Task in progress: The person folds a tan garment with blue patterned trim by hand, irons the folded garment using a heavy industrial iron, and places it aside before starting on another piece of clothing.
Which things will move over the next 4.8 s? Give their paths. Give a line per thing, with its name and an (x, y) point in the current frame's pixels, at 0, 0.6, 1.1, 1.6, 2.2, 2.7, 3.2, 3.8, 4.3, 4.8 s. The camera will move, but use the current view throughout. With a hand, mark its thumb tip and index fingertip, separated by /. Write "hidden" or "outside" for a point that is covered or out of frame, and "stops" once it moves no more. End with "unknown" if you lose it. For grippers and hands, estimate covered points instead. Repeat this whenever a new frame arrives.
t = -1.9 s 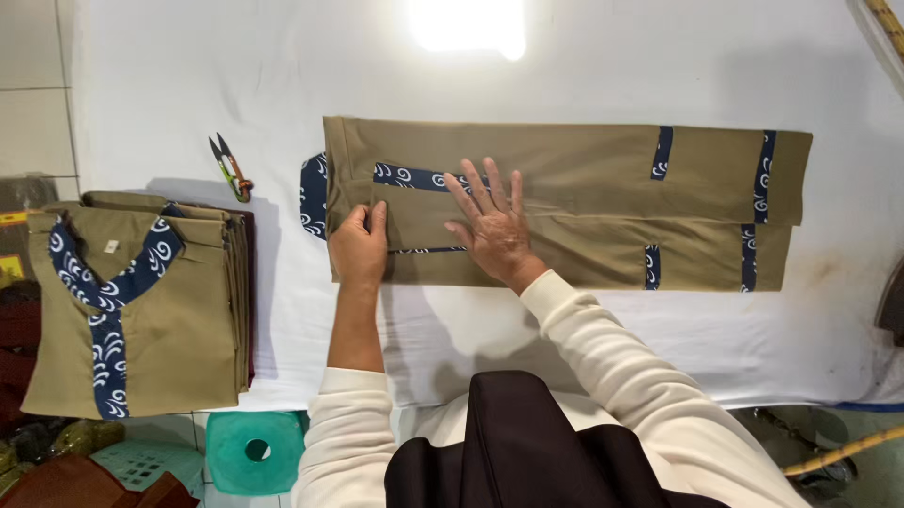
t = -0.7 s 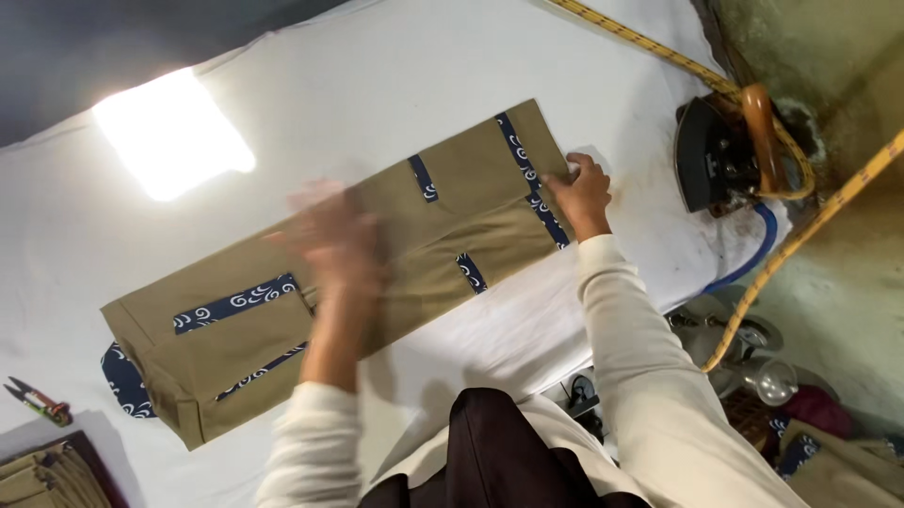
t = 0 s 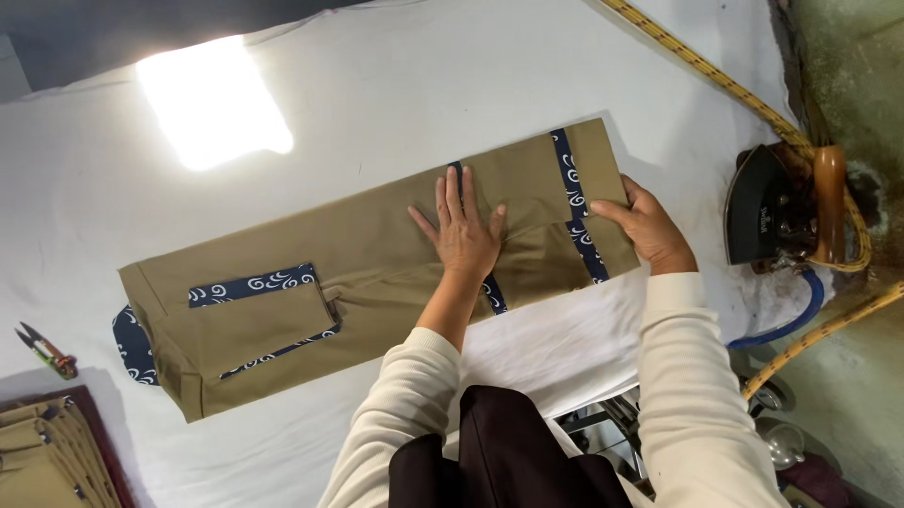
tan shirt with blue patterned trim: (379, 271) (372, 277) (317, 292) (315, 288) (322, 294) (331, 291) (324, 282) (317, 284) (322, 293) (217, 310)
left hand: (505, 211)/(465, 171) (521, 328)/(506, 291) (521, 352)/(508, 325) (397, 333)/(396, 331) (427, 281)/(388, 242) (430, 278)/(388, 243) (427, 278)/(390, 244) (366, 298)/(335, 263) (327, 293)/(292, 266) (358, 348)/(347, 318)
right hand: (588, 207)/(593, 188) (552, 227)/(549, 175) (377, 287)/(383, 233) (422, 292)/(430, 244) (438, 141)/(429, 152) (423, 182)/(446, 154) (436, 223)/(440, 181) (493, 262)/(501, 239) (459, 259)/(479, 197) (115, 331)/(165, 327)

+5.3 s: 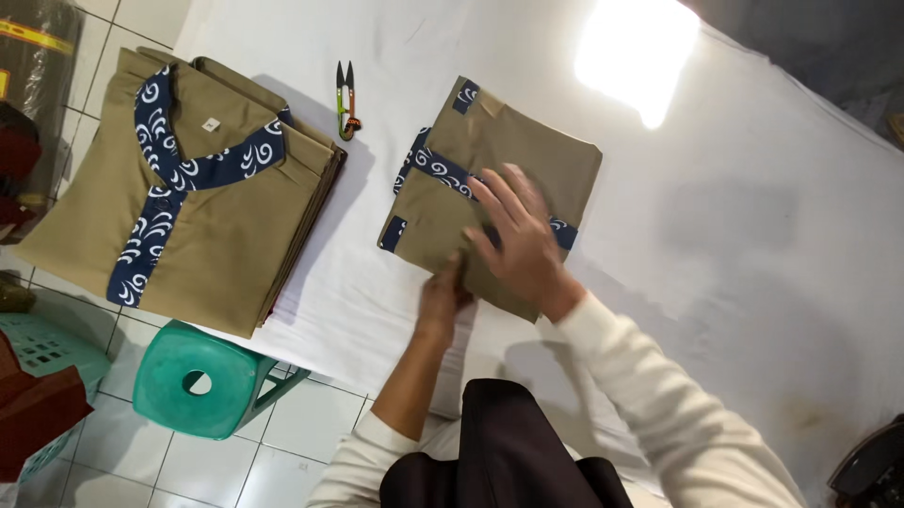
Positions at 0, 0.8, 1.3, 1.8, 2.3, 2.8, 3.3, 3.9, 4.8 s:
tan shirt with blue patterned trim: (492, 195) (502, 195) (502, 205) (508, 208) (505, 208) (511, 207) (499, 208) (660, 313) (608, 307)
left hand: (466, 248)/(477, 256) (434, 201)/(392, 174) (491, 162)/(468, 112) (496, 169)/(470, 113) (498, 166)/(471, 113) (496, 168)/(468, 113) (497, 177)/(471, 121) (544, 235)/(552, 222) (570, 248)/(551, 249)
right hand: (463, 231)/(464, 186) (538, 221)/(532, 184) (602, 141)/(613, 128) (527, 228)/(563, 186) (588, 171)/(596, 168) (567, 179)/(617, 136) (551, 243)/(579, 227) (671, 413)/(646, 396) (699, 284)/(704, 283)

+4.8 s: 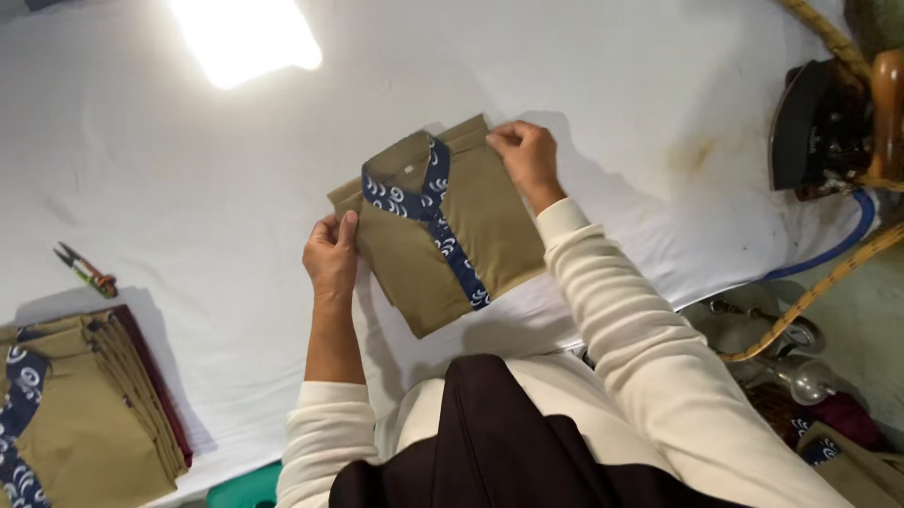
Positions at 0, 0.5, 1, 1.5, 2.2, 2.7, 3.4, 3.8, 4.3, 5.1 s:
black iron with wooden handle: (833, 127) (833, 127) (833, 127) (833, 127) (833, 127) (812, 126) (812, 127) (660, 171) (479, 221) (461, 180)
left hand: (355, 213)/(348, 225) (406, 295)/(393, 294) (398, 292)/(381, 292) (397, 291)/(385, 295) (393, 296)/(377, 297) (388, 288)/(372, 288) (385, 295)/(366, 295) (350, 214)/(330, 197) (385, 174)/(373, 159) (367, 172)/(352, 138)
right hand: (491, 139)/(495, 134) (544, 236)/(543, 231) (533, 236)/(534, 228) (521, 229)/(529, 227) (508, 264)/(515, 215) outside (846, 105)/(854, 93) (678, 177)/(712, 127) (480, 235)/(470, 197) (459, 183)/(452, 170)

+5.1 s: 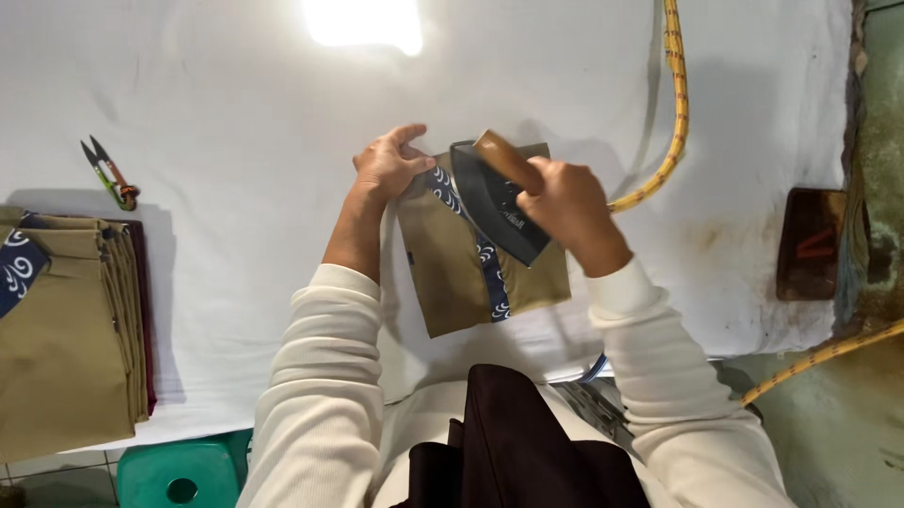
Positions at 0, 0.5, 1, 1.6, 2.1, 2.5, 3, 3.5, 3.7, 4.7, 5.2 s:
tan shirt with blue patterned trim: (476, 237) (479, 244) (481, 227) (481, 227) (481, 227) (481, 227) (480, 240) (119, 405) outside outside outside
black iron with wooden handle: (504, 198) (469, 209) (583, 315) (840, 245) (798, 234) (797, 252) stops
left hand: (429, 163)/(423, 129) (401, 193)/(396, 175) (389, 191)/(385, 171) (388, 303)/(380, 284) (377, 274)/(365, 262) (398, 244)/(384, 235) (412, 211)/(389, 203) outside outside outside (64, 242)/(4, 191)
right hand: (530, 196)/(523, 183) (491, 201)/(486, 189) (604, 337)/(598, 304) (849, 246)/outside (842, 236)/(849, 233) (878, 222)/outside (521, 201)/(537, 182) (312, 324)/(310, 289) (26, 342)/(21, 297) (368, 296)/(366, 269) (502, 365)/(525, 340)

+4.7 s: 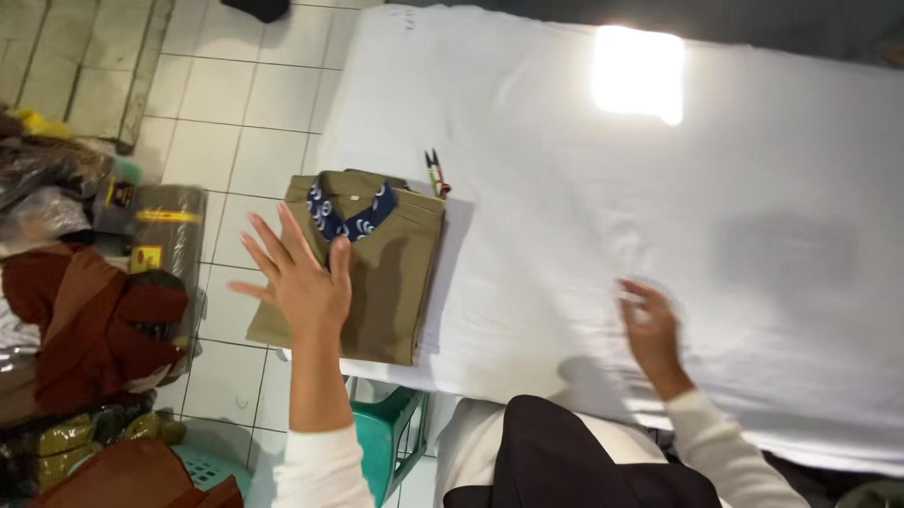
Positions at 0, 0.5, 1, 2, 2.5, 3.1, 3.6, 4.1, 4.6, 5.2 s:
tan shirt with blue patterned trim: hidden hidden outside outside outside (631, 330) (659, 307) (650, 295) (653, 287) (638, 310)
left hand: (353, 234)/(290, 207) (440, 206)/(408, 170) (692, 430)/(719, 422) outside unknown
right hand: (613, 305)/(616, 282) (720, 411)/(748, 392) (825, 482)/(823, 456) outside outside (858, 344)/(863, 344) (879, 322)/(897, 327) outside (830, 312)/(830, 306) (846, 321)/(825, 321)

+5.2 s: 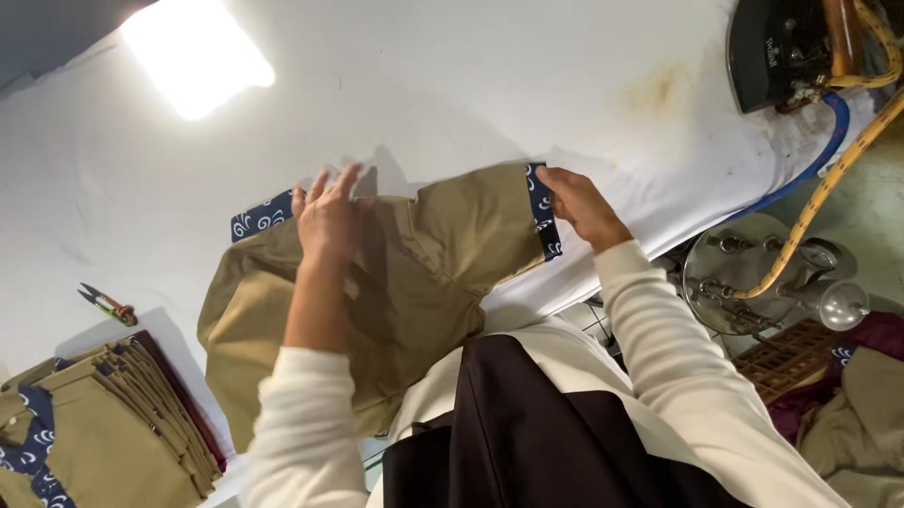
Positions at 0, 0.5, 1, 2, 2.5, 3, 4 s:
black iron with wooden handle: (791, 51) (791, 51) (791, 51) (791, 51) (791, 51) (791, 51) (786, 30)
tan shirt with blue patterned trim: (367, 296) (357, 263) (346, 260) (344, 266) (345, 275) stops
left hand: (368, 203)/(356, 169) (332, 190)/(319, 190) (439, 172)/(432, 141) (493, 221)/(449, 165) (406, 184)/(372, 154) (489, 234)/(478, 196) (486, 236)/(468, 199)
right hand: (538, 171)/(531, 176) (524, 134)/(524, 113) (512, 190)/(508, 168) (469, 167)/(473, 125) (462, 173)/(475, 126) (506, 144)/(515, 104) (779, 41)/(792, 52)

